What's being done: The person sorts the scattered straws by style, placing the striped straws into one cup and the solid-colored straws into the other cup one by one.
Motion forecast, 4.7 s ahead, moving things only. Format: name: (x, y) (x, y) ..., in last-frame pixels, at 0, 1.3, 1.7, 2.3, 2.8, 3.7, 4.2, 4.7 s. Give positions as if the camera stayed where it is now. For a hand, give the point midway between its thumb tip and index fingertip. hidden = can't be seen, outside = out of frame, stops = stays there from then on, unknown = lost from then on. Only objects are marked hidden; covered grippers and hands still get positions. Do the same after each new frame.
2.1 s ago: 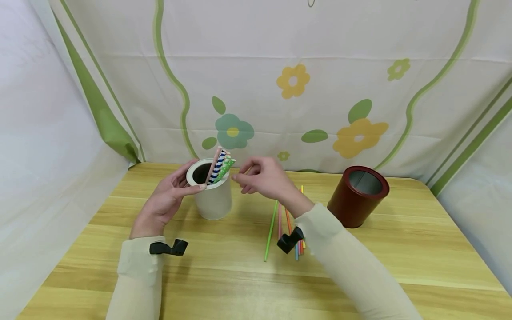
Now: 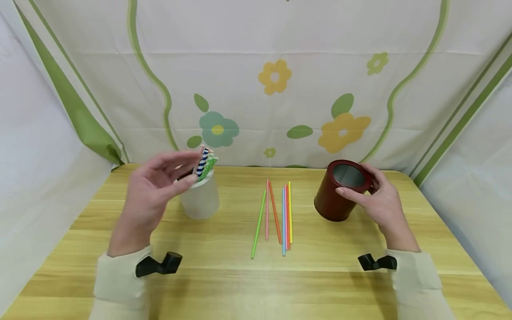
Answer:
green plastic straw: (258, 224) (259, 224) (257, 225) (261, 213) (291, 178) (303, 149) (319, 162) (332, 173)
left hand: (194, 169) (264, 205) (263, 205) (265, 186) (275, 152) (283, 135) (305, 150) (316, 169)

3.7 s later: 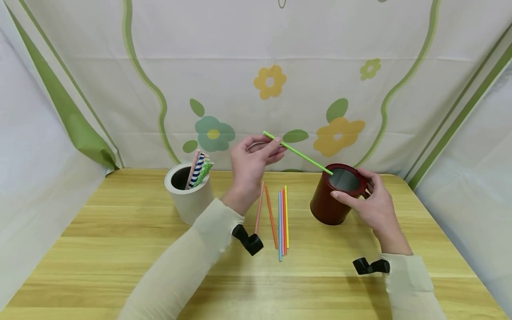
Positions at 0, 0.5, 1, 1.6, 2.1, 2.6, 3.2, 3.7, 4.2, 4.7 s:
green plastic straw: (298, 153) (315, 166) (328, 177) (328, 177) (332, 181) (333, 179) stops
left hand: (278, 139) (300, 154) (312, 173) (316, 170) (320, 176) (322, 173) (324, 173) (304, 176) (265, 196) (262, 197)

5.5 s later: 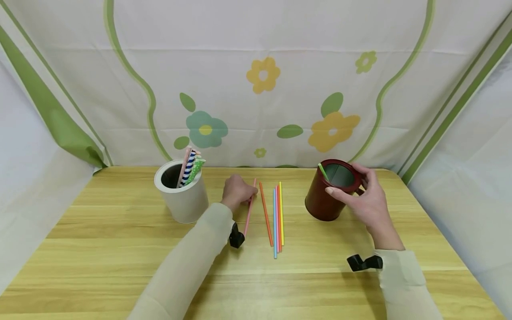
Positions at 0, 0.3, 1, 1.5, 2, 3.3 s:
pink plastic straw: (250, 209) (250, 207) (257, 201) (268, 190) (281, 169) (302, 149)
left hand: (253, 196) (251, 192) (258, 182) (265, 171) (268, 152) (292, 136)

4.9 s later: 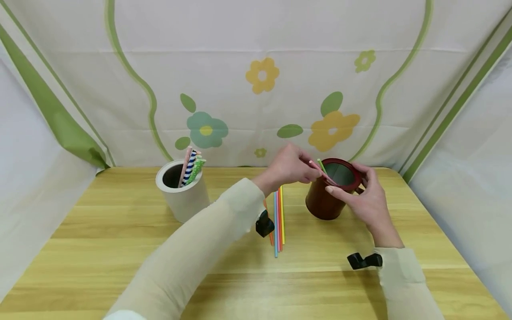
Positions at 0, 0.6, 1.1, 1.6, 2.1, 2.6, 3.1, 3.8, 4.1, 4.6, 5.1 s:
left hand: (322, 176) (322, 174) (323, 175) (319, 177) (294, 187) (266, 194) (265, 196) (263, 197) (264, 197) (262, 196) (265, 191)

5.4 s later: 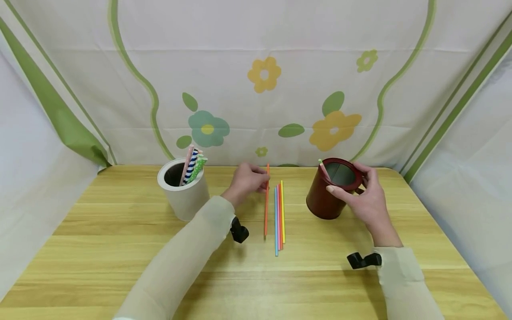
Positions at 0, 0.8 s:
orange plastic straw: (266, 202) (289, 168)
left hand: (269, 177) (283, 142)

